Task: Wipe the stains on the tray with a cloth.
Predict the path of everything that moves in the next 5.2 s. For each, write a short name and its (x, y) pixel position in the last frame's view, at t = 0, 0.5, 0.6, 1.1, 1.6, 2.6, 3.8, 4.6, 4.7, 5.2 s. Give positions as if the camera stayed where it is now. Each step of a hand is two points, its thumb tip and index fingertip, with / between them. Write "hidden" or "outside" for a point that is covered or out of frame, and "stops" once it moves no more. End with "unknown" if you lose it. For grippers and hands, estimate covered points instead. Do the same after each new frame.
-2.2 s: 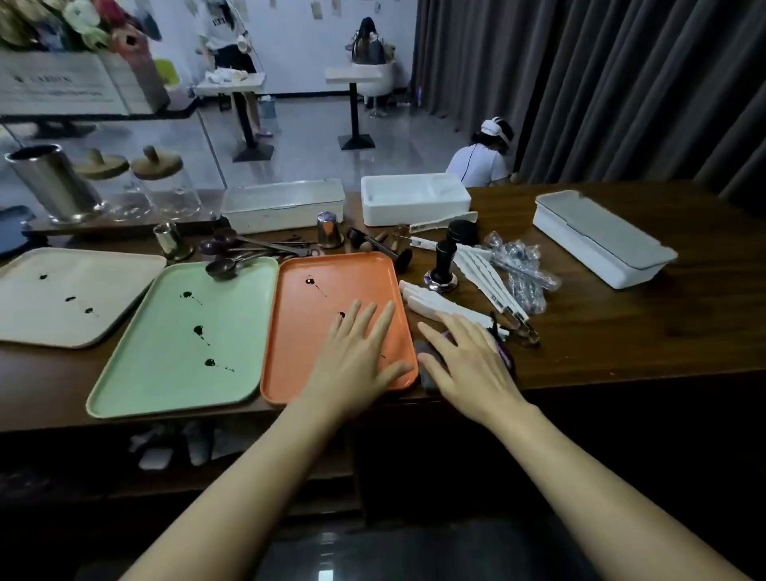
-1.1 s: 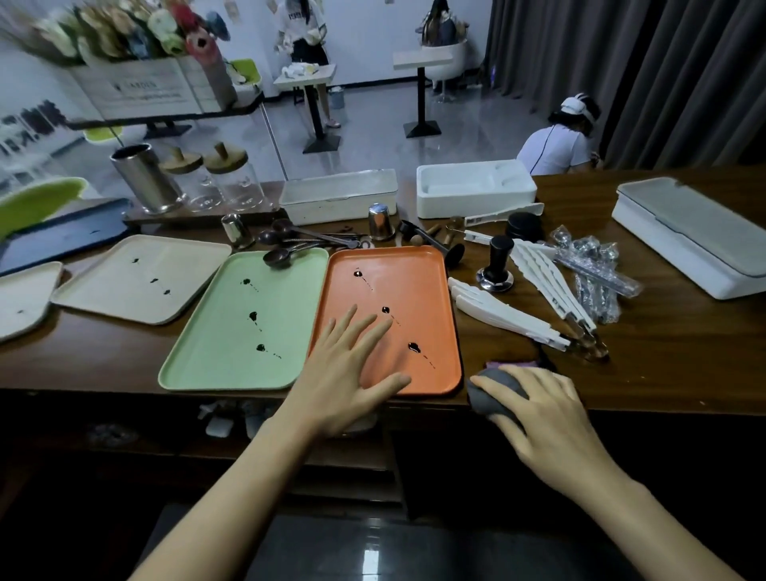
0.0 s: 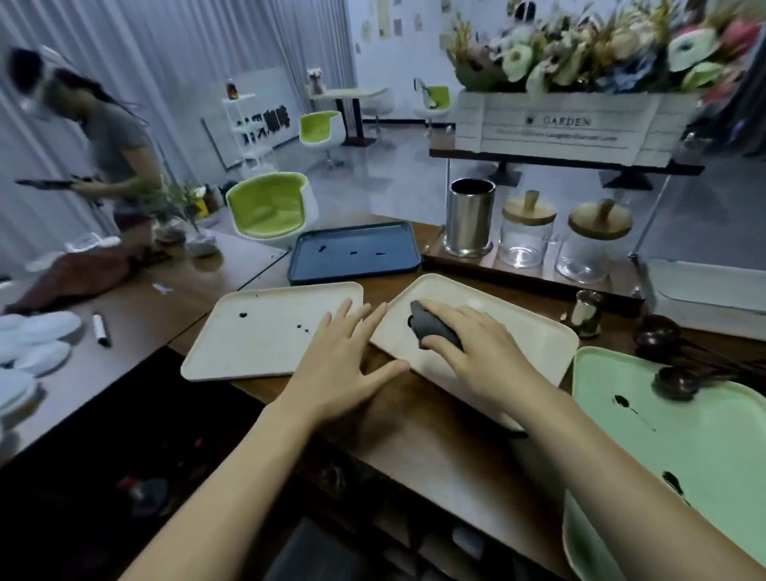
gray and purple cloth: (434, 327) (361, 266) (346, 255) (346, 282) (341, 250) (338, 259) (337, 249) (337, 265) (340, 273) (339, 251)
left hand: (406, 358)/(386, 300) (312, 280)/(296, 247) (302, 268)/(289, 241) (301, 259)/(293, 238) stops
right hand: (426, 333)/(420, 296) (339, 260)/(344, 242) (322, 246)/(326, 232) (313, 268)/(315, 256) (315, 244)/(317, 236) (306, 251)/(299, 244) (305, 244)/(303, 237) (302, 255)/(296, 249) (306, 265)/(297, 260) (311, 243)/(307, 236)

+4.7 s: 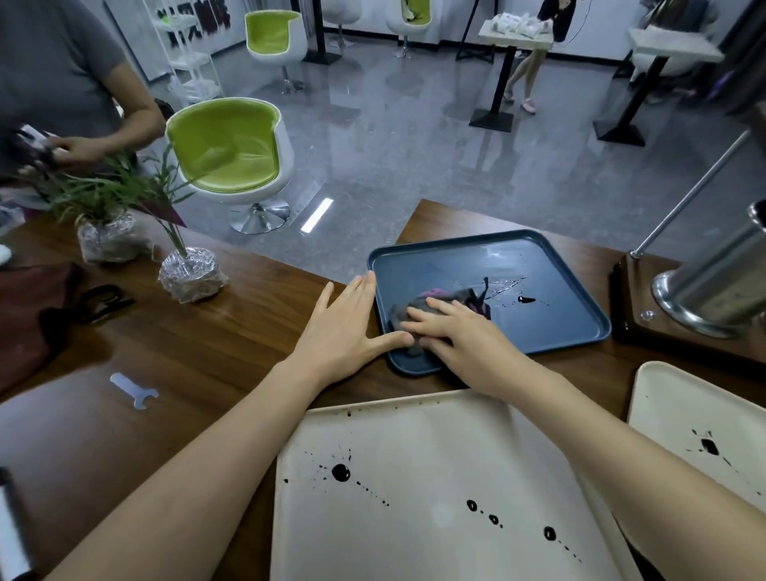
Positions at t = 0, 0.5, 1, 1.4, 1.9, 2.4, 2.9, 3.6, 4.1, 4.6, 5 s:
gray and purple cloth: (433, 316) (418, 270) (412, 268) (430, 313) (522, 312) (447, 282) (464, 322) (549, 318) (525, 330) (529, 281) (477, 294)
left hand: (412, 332)/(373, 268) (413, 332)/(375, 268) (413, 336)/(376, 268) (395, 304)/(373, 268) (389, 311)/(375, 265) (382, 308)/(380, 268) (383, 309)/(378, 267) (382, 306)/(378, 267) (381, 292)/(382, 267) (456, 326)/(431, 275) (459, 327)/(415, 264)
right hand: (418, 336)/(394, 321) (406, 280)/(390, 262) (400, 279)/(383, 263) (421, 325)/(391, 314) (507, 319)/(484, 302) (428, 287)/(416, 270) (448, 332)/(428, 316) (531, 324)/(513, 309) (506, 338)/(487, 325) (510, 288)/(502, 275) (457, 300)/(443, 283)

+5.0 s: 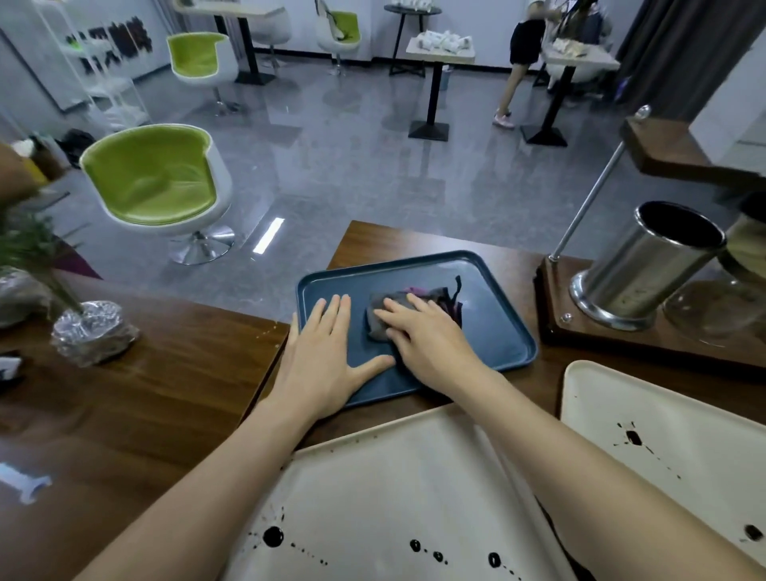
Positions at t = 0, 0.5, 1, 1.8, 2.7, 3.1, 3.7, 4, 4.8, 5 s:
gray and purple cloth: (409, 314) (376, 283) (441, 272) (357, 324) (439, 271) (465, 308) (364, 364) (455, 336) (463, 308) (378, 340)
left hand: (391, 352)/(345, 290) (390, 352)/(349, 291) (363, 338)/(293, 289) (309, 323)/(289, 295) (304, 337)/(308, 300) (305, 334)/(310, 300) (307, 336)/(313, 302) (306, 336)/(307, 298) (304, 329)/(296, 296) (307, 327)/(296, 296)
right hand: (389, 323)/(376, 306) (358, 297)/(345, 278) (425, 279)/(413, 265) (345, 340)/(319, 327) (428, 279)/(413, 265) (455, 313)/(437, 296) (350, 377)/(329, 358) (442, 346)/(424, 324) (451, 314)/(437, 293) (371, 343)/(347, 327)

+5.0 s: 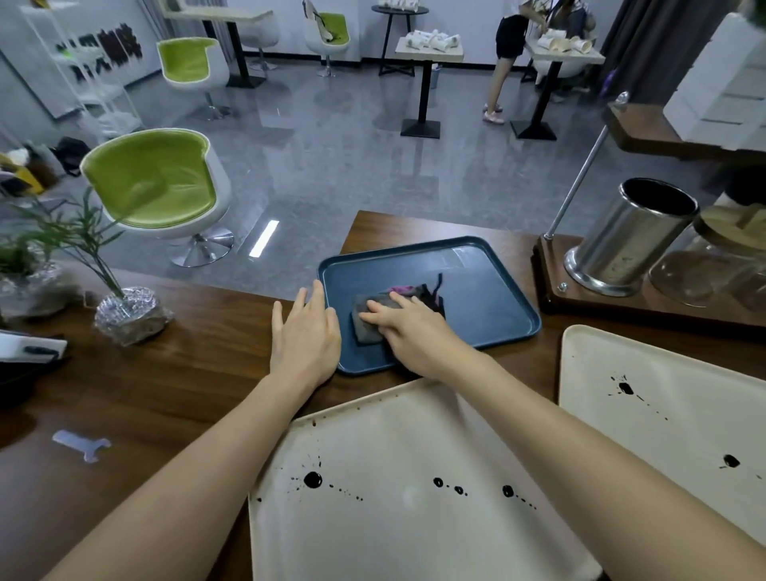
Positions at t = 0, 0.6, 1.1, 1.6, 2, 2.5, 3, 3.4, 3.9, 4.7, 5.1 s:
gray and purple cloth: (393, 314) (359, 271) (461, 256) (434, 327) (454, 318) (399, 369) (404, 437) (339, 463) (343, 471) (314, 487) (309, 460)
left hand: (326, 305)/(314, 278) (323, 313)/(314, 283) (324, 314)/(322, 298) (324, 313)/(314, 281) (325, 312)/(315, 278) (309, 381)/(310, 336) (239, 524)/(243, 479) (239, 518)/(234, 467) (238, 521)/(238, 467) stops
right hand: (387, 316)/(363, 303) (351, 286)/(332, 267) (449, 267)/(435, 255) (429, 340)/(402, 329) (437, 332)/(422, 307) (418, 375)/(383, 370) (390, 462)/(366, 437) (335, 497)/(292, 475) (332, 503)/(292, 479) (295, 523)/(262, 497) (288, 493)/(255, 471)

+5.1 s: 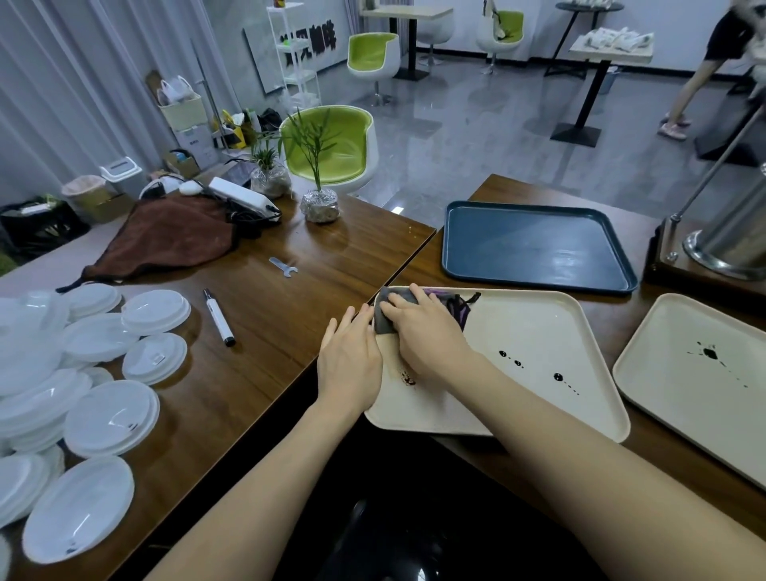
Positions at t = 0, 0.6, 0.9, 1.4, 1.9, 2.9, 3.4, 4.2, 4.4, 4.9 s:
gray and purple cloth: (414, 311) (428, 383) (427, 326) (490, 357) (470, 390) (510, 355) (474, 398) (445, 318) (476, 339) (546, 346)
left hand: (363, 324)/(370, 302) (361, 325)/(368, 304) (363, 326)/(371, 304) (373, 323)/(372, 303) (378, 325)/(378, 307) (379, 313)/(383, 290) (388, 311)/(391, 294) (383, 319)/(382, 293) (382, 318)/(385, 294) (391, 315)/(391, 295)
right hand: (397, 325)/(379, 307) (418, 403)/(388, 389) (413, 338)/(390, 319) (475, 372)/(451, 350) (451, 407)/(426, 380) (490, 363)/(472, 337) (458, 412)/(430, 387) (430, 326)/(411, 307) (464, 353)/(443, 331) (564, 319)/(551, 299)

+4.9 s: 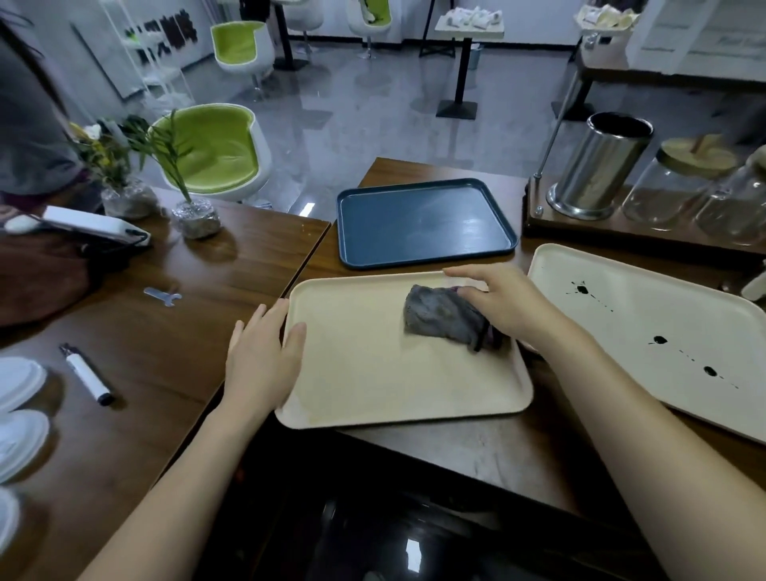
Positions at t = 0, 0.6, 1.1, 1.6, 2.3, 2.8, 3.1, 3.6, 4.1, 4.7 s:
gray and purple cloth: (450, 316) (407, 355) (423, 289) (373, 342) (325, 345) (328, 375) (402, 378) (368, 386) (346, 385) (454, 370)
left hand: (295, 322)/(293, 301) (319, 317)/(309, 302) (302, 309)/(304, 297) (273, 328)/(283, 304) (266, 340)/(289, 304) (260, 337)/(285, 305) (284, 319)/(292, 306) (288, 322)/(290, 308) (288, 322)/(294, 312) (303, 320)/(292, 289)
right hand: (460, 287)/(446, 270) (403, 331)/(395, 293) (428, 265)/(406, 238) (375, 348)/(358, 332) (330, 355)/(316, 331) (328, 394)/(295, 373) (415, 388)/(372, 375) (356, 409)/(335, 404) (333, 408)/(306, 391) (435, 392)/(420, 376)

